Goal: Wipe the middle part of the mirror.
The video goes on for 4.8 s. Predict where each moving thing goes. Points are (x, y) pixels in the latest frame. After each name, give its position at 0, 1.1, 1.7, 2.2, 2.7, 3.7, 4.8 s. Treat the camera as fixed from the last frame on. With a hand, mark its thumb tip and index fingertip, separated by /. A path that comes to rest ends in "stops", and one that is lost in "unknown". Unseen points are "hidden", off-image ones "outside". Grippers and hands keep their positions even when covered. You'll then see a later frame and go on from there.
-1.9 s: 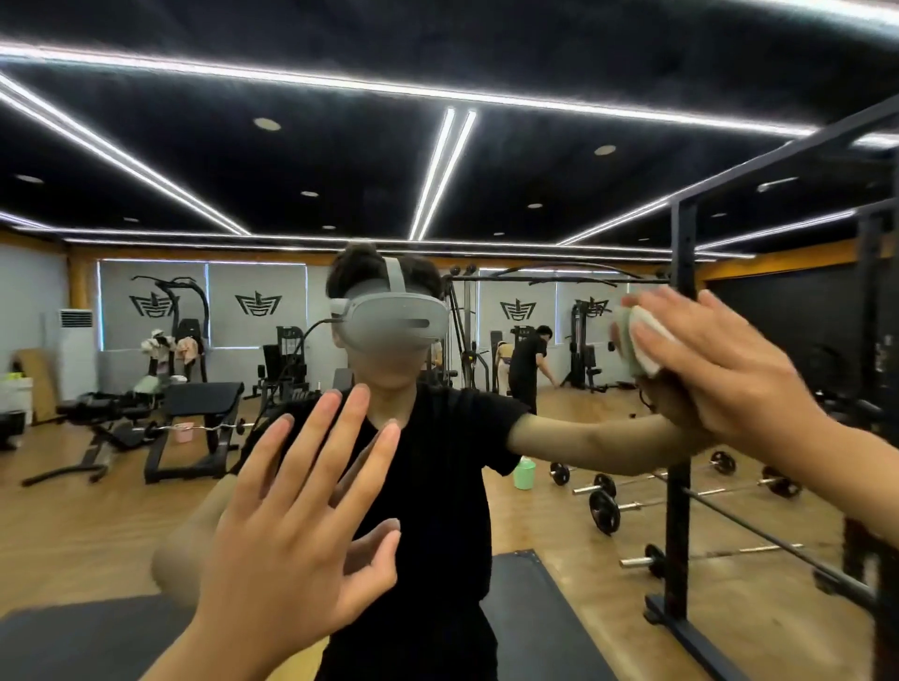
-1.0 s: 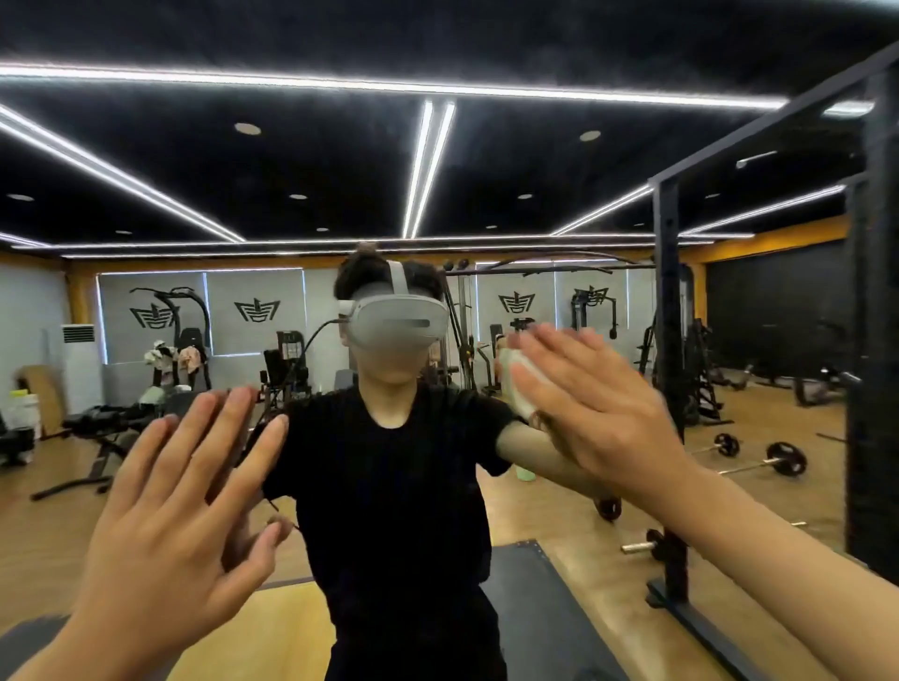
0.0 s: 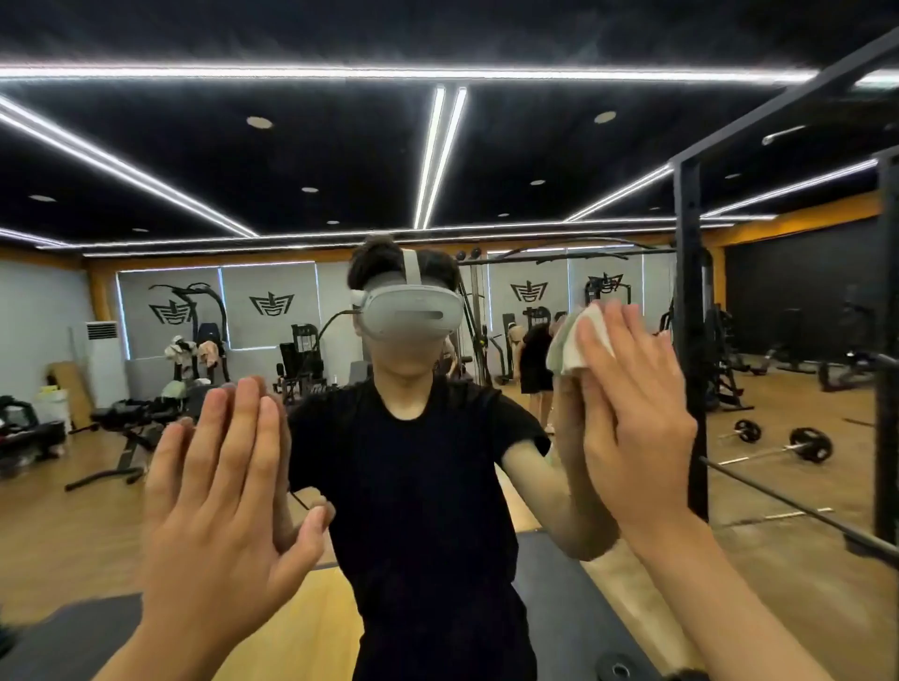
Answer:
small white cloth: (583, 338) (330, 413) (289, 429) (379, 418) (598, 430) (446, 487) (297, 440)
left hand: (314, 496)/(260, 396) (256, 499)/(257, 405) (255, 502)/(252, 408) (255, 505)/(252, 409) (256, 506)/(254, 407) (257, 509)/(251, 410) (259, 513)/(241, 402)
right hand: (590, 364)/(585, 317) (327, 452)/(329, 392) (305, 461)/(288, 410) (379, 455)/(378, 406) (580, 453)/(602, 409) (459, 491)/(444, 457) (315, 465)/(288, 420)

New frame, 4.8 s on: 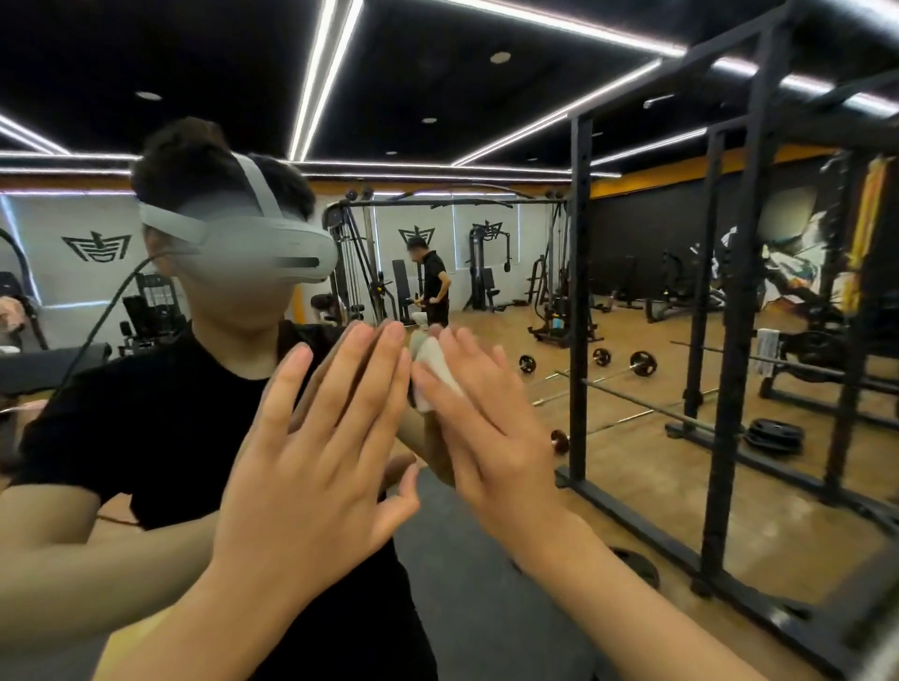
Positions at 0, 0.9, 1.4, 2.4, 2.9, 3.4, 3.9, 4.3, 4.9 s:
small white cloth: (435, 369) (534, 326) (671, 298) (630, 146) (674, 91) (729, 125) (686, 111) (575, 140) (757, 154)
left hand: (397, 444)/(384, 334) (408, 440)/(392, 334) (597, 396)/(604, 307) (591, 376)/(592, 296) (593, 378)/(591, 297) (595, 376)/(585, 300) (593, 376)/(595, 296) stops
right hand: (450, 392)/(431, 349) (554, 329)/(531, 304) (680, 304)/(667, 279) (635, 174)/(632, 130) (675, 126)/(667, 84) (747, 142)/(725, 110) (683, 143)/(684, 102) (594, 156)/(584, 120) (781, 156)/(767, 128)

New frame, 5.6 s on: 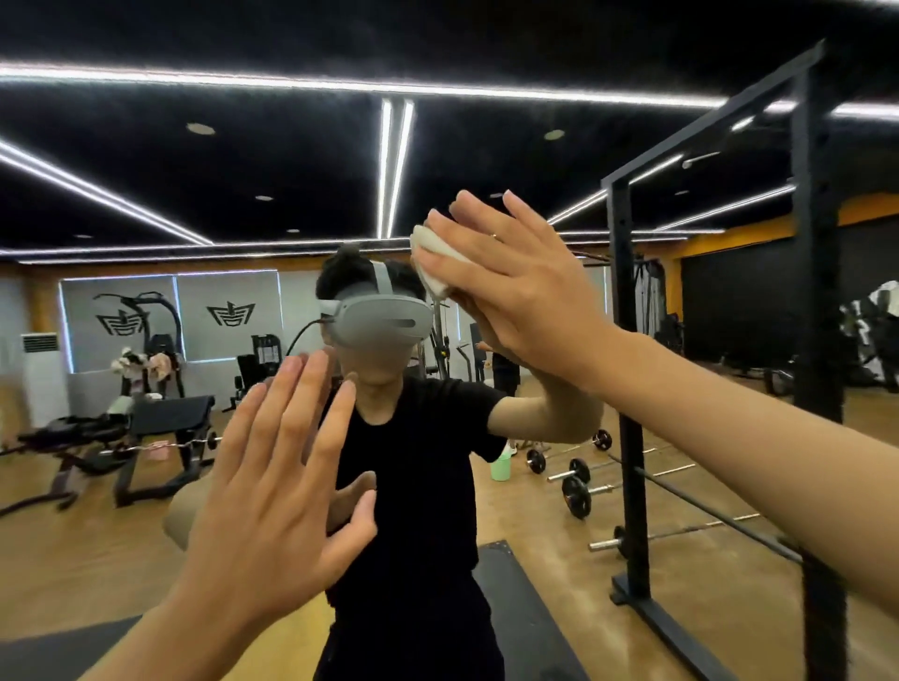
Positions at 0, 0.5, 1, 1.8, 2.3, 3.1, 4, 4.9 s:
small white cloth: (440, 257) (694, 261) (426, 226) (491, 294) (621, 273) (523, 339) (527, 349) (498, 413)
left hand: (363, 477)/(339, 371) (450, 437)/(428, 338) (438, 440)/(420, 345) stops
right hand: (463, 272)/(431, 238) (711, 285)/(689, 241) (467, 245)/(427, 205) (524, 308)/(484, 285) (624, 303)/(614, 260) (540, 362)/(537, 332) (553, 365)/(549, 333) (517, 425)/(515, 393)

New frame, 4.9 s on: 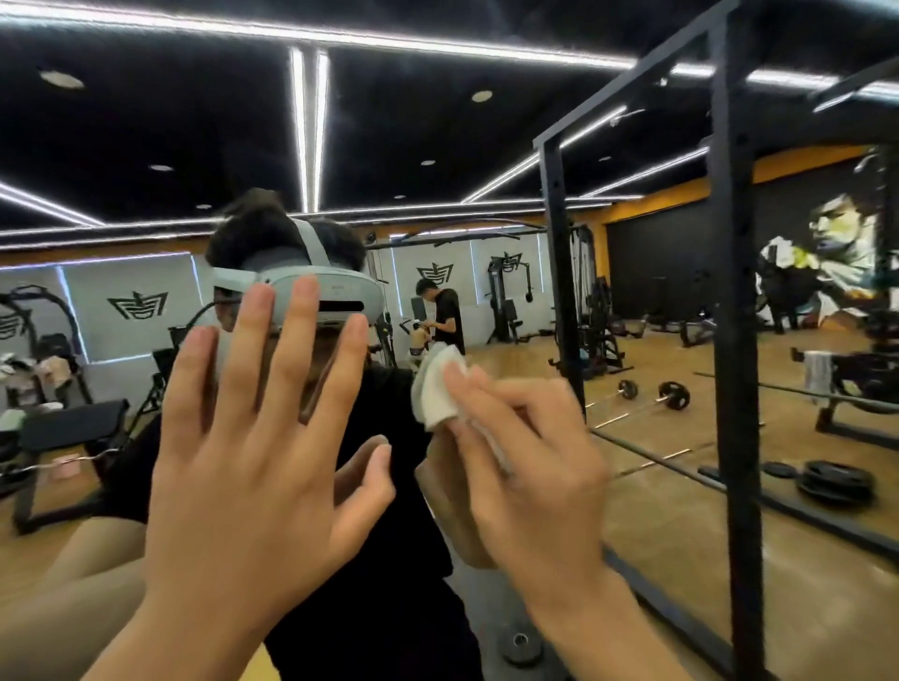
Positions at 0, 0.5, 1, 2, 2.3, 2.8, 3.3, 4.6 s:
small white cloth: (445, 389) (469, 437) (461, 455) (622, 406) (446, 440) (487, 459) (597, 408) (604, 414)
left hand: (367, 430)/(337, 312) (357, 414)/(332, 309) (362, 416)/(336, 311) (364, 414)/(338, 309) (365, 416)/(339, 310) (363, 416)/(339, 310) (361, 417)/(338, 314) (367, 422)/(340, 312)
right hand: (470, 402)/(465, 361) (487, 458)/(489, 414) (481, 471)/(477, 434) (610, 413)/(627, 389) (467, 454)/(468, 413) (495, 479)/(505, 437) (588, 419)/(605, 389) (597, 421)/(613, 394)

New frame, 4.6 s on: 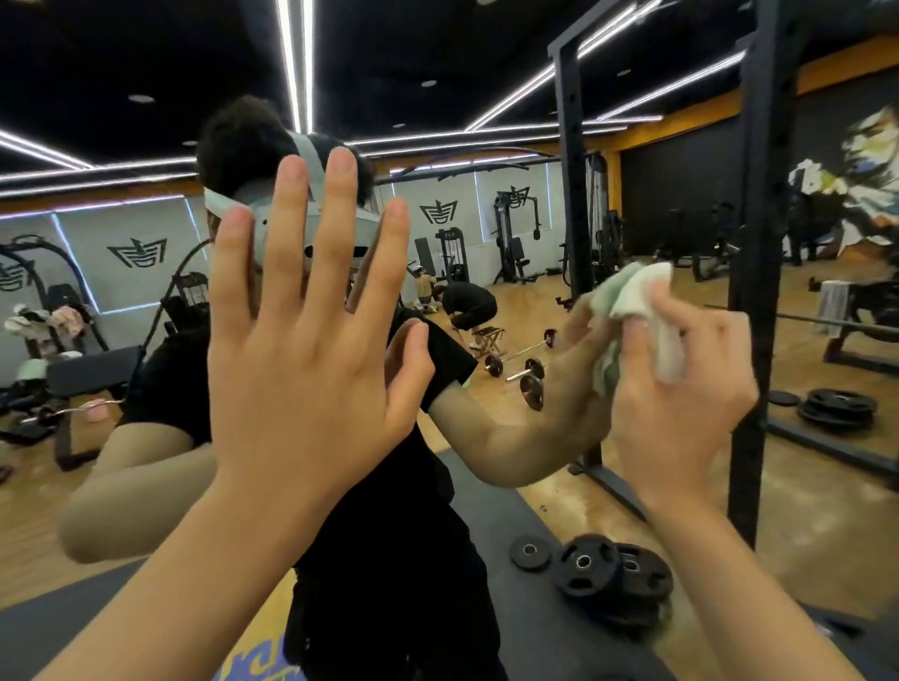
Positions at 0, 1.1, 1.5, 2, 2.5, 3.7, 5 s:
small white cloth: (648, 309) (462, 96) (680, 103) (701, 85) (898, 46) outside outside
left hand: (410, 312)/(378, 191) (412, 320)/(380, 197) (410, 321)/(375, 198) (538, 267)/(465, 169) (658, 273)/(645, 168) (643, 281)/(638, 175) (655, 277)/(642, 175)
right hand: (640, 316)/(658, 288) (469, 94)/(482, 79) (670, 83)/(685, 85) (712, 103)/(727, 66) outside outside outside

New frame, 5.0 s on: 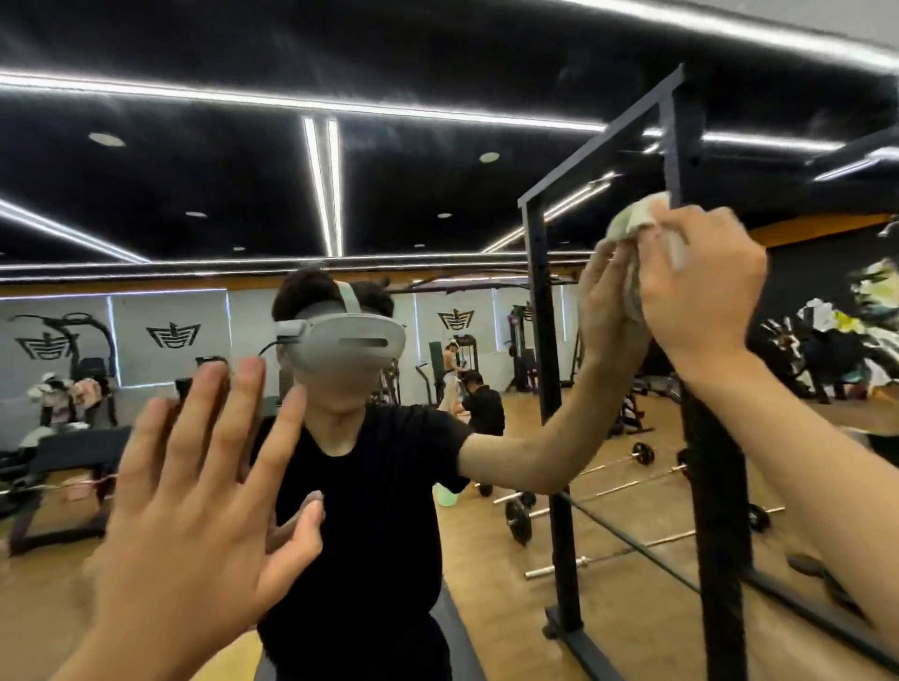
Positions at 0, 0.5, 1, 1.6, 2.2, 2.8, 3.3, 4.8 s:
small white cloth: (650, 227) (374, 239) (279, 302) (437, 343) (360, 483) (339, 512) (193, 179) (398, 398)
left hand: (309, 492)/(286, 385) (300, 503)/(290, 390) (224, 506)/(180, 389) (222, 509)/(179, 396) (225, 509)/(179, 400) (219, 513)/(179, 404) (216, 514)/(183, 407) (216, 526)/(203, 416)
right hand: (651, 216)/(656, 220) (387, 249)/(403, 250) (292, 324)/(291, 292) (432, 352)/(435, 340) (350, 497)/(355, 470) (343, 525)/(349, 511) (212, 192)/(208, 198) (415, 410)/(413, 382)

